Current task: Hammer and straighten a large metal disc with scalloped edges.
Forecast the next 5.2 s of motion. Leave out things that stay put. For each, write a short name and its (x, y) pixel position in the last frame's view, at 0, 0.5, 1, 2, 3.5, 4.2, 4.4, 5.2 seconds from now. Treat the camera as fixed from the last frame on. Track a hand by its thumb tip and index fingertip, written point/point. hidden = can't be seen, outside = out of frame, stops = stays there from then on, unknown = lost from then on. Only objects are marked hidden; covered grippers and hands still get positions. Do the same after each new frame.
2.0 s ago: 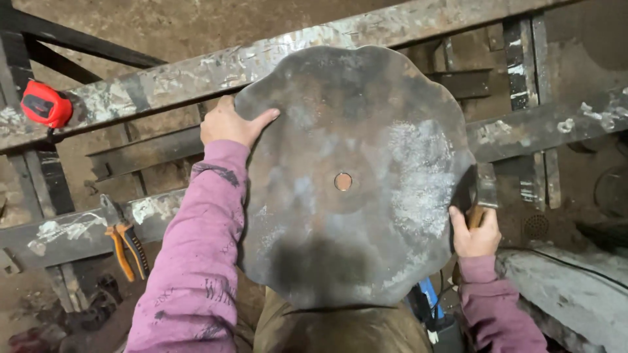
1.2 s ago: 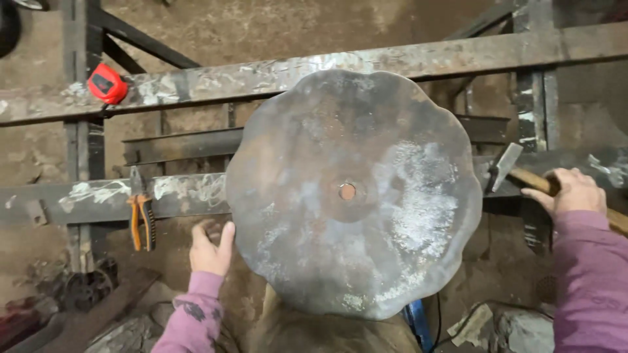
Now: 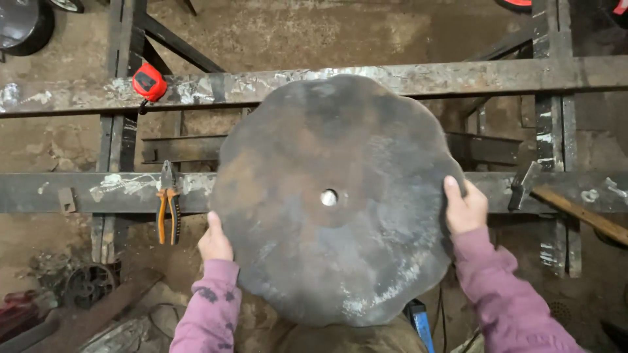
large scalloped metal disc: (334, 198) (279, 183) (278, 184) (256, 189) (250, 180) stops
orange-handled pliers: (168, 198) (168, 198) (157, 196) (128, 243) (358, 283) (367, 286) stops
small round rusty metal plug: (376, 194) (376, 194) (376, 194) (376, 194) (376, 194) (387, 193) (392, 188) (404, 190)
left hand: (216, 214)/(228, 221) (167, 238)/(182, 247) (166, 231)/(135, 199) (146, 252)/(147, 252) (364, 309)/(351, 289) (373, 310)/(359, 294) stops
right hand: (451, 178)/(448, 177) (369, 130)/(377, 131) (374, 136)/(386, 145) (353, 142)/(370, 152) (382, 203)/(397, 192) (381, 201)/(392, 191) (387, 200)/(398, 189) (409, 181)/(400, 185)

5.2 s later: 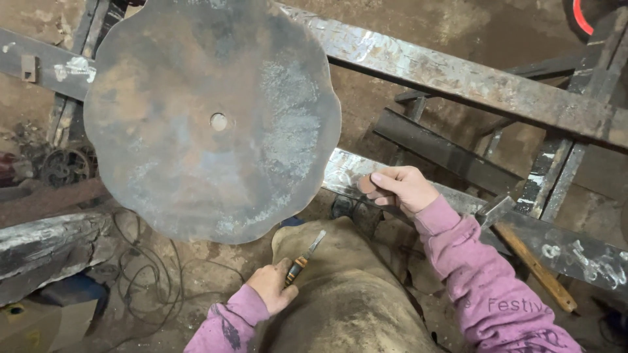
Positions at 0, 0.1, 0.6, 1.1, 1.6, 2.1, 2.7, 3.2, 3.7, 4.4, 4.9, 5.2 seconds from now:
orange-handled pliers: (300, 263) (302, 262) (322, 203) (322, 202) (320, 205) (310, 207) (196, 198) (129, 195) (133, 184) (135, 180) stops
small round rusty metal plug: (367, 184) (368, 186) (364, 228) (366, 223) (364, 223) (355, 224) (234, 188) (217, 122) (209, 118) (208, 111) stops
left hand: (292, 288)/(287, 270) (294, 286)/(289, 267) (352, 229)/(344, 217) (353, 228)/(346, 214) (351, 227)/(348, 219) (342, 227)/(336, 220) (226, 211)/(226, 208) (154, 206)/(155, 206) (157, 192)/(160, 193) (159, 187)/(162, 188) stops
right hand: (376, 177)/(367, 179) (378, 180)/(369, 181) (374, 227)/(364, 221) (381, 229)/(370, 216) (379, 226)/(368, 216) (373, 220)/(360, 215) (238, 202)/(229, 178) (216, 134)/(216, 114) (210, 125)/(214, 109) (208, 124)/(207, 106) stops

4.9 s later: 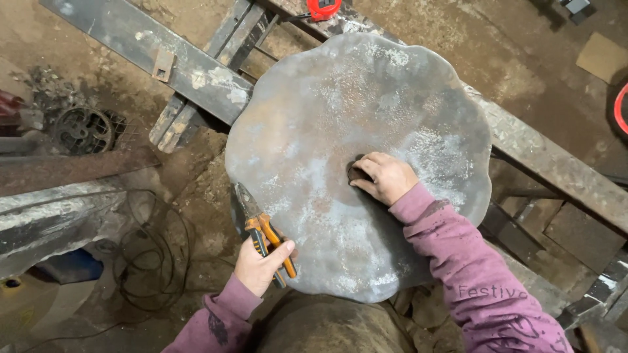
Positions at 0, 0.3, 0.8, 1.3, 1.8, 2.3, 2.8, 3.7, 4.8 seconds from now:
wooden-handled hammer: (590, 334) (590, 334) (590, 334) (590, 334) (590, 334) hidden hidden (422, 241) (407, 223)
orange-handled pliers: (260, 227) (261, 225) (244, 220) (254, 218) (256, 216) (279, 202) (241, 192) (225, 194) (228, 195)
small round rusty metal plug: (355, 174) (355, 172) (357, 174) (359, 174) (361, 187) stops
left hand: (289, 244)/(285, 242) (291, 243)/(287, 242) (277, 237)/(273, 237) (280, 234)/(277, 231) (281, 232)/(280, 235) (302, 229)/(298, 225) (270, 217)/(261, 209) (246, 217)/(232, 204) (245, 215)/(235, 204)
right hand: (354, 183)/(357, 167) (353, 182)/(356, 166) (378, 189)/(386, 166) (358, 183)/(358, 167) (393, 202)/(404, 173) unknown

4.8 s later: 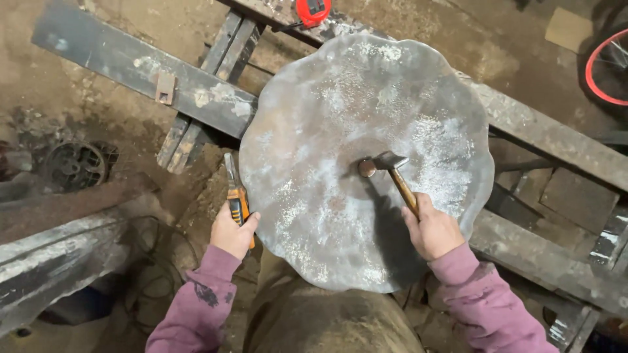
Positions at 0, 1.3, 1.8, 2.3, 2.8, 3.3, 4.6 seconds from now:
wooden-handled hammer: (411, 203) (451, 239) (443, 242) (440, 235) (428, 213) (422, 207) (406, 204)
orange-handled pliers: (237, 198) (310, 173) stops
left hand: (257, 215)/(245, 206) (317, 193)/(308, 175) (363, 184)/(359, 172) (367, 181)/(366, 168) (362, 180)/(363, 170) (364, 181)/(362, 168) (336, 207)/(329, 195)
right hand: (404, 212)/(415, 199) (433, 245)/(446, 238) (426, 252)/(437, 243) (424, 247)/(434, 239) (406, 225)/(415, 218) (404, 219)/(413, 216) (396, 214)/(406, 208)

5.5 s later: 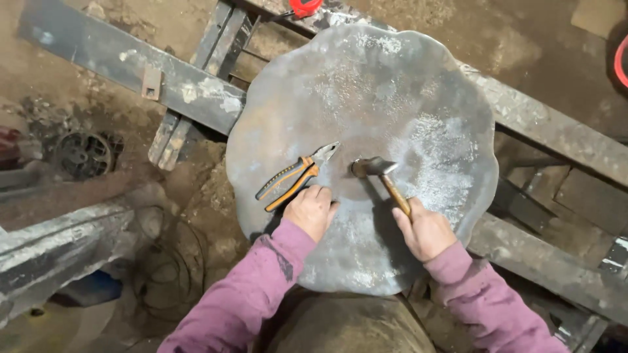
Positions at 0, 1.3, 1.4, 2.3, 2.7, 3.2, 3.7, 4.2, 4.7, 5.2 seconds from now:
wooden-handled hammer: (402, 204) (417, 227) (413, 232) (407, 223) (417, 223) (412, 214) (411, 216) (396, 220) (407, 225) (382, 233)
left hand: (338, 201)/(327, 197) (357, 187)/(356, 169) (359, 191)/(357, 170) (359, 193)/(357, 164) (361, 187)/(356, 160) (368, 163)/(365, 147) (367, 164)/(370, 145) (356, 187)/(361, 155) (339, 195)/(342, 163) (333, 199)/(338, 167)
right hand: (396, 210)/(408, 206) (406, 230)/(406, 239) (405, 228)/(402, 234) (400, 221)/(388, 229) (413, 219)/(401, 227) (410, 216)/(398, 222) (407, 216)/(397, 223) (397, 217)/(387, 227) (400, 217)/(388, 228) (381, 223)/(370, 234)

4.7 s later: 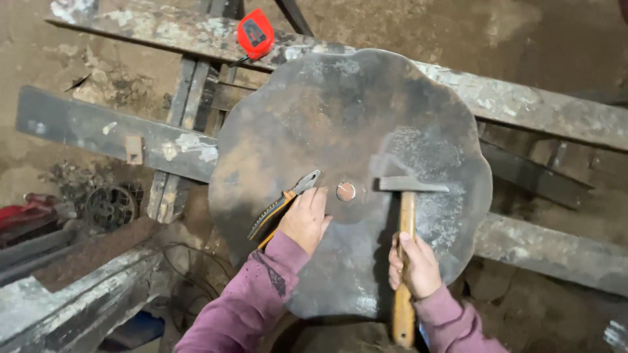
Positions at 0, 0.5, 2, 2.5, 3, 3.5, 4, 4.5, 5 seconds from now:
wooden-handled hammer: (405, 240) (380, 253) (364, 264) (372, 271) (382, 269) (350, 265) (385, 258) (378, 249) (380, 250)
left hand: (330, 220)/(326, 189) (324, 225)/(323, 193) (316, 225)/(317, 198) (315, 245)/(299, 186) (316, 245)/(299, 184) (315, 243)/(299, 184) (315, 243)/(295, 183) stops
right hand: (397, 234)/(387, 245) (377, 243)/(369, 254) (364, 252)/(355, 262) (370, 259)/(361, 268) (375, 260)/(364, 269) (368, 254)/(356, 265) (373, 263)/(380, 271) (371, 256)/(384, 258) (374, 261)/(389, 262)

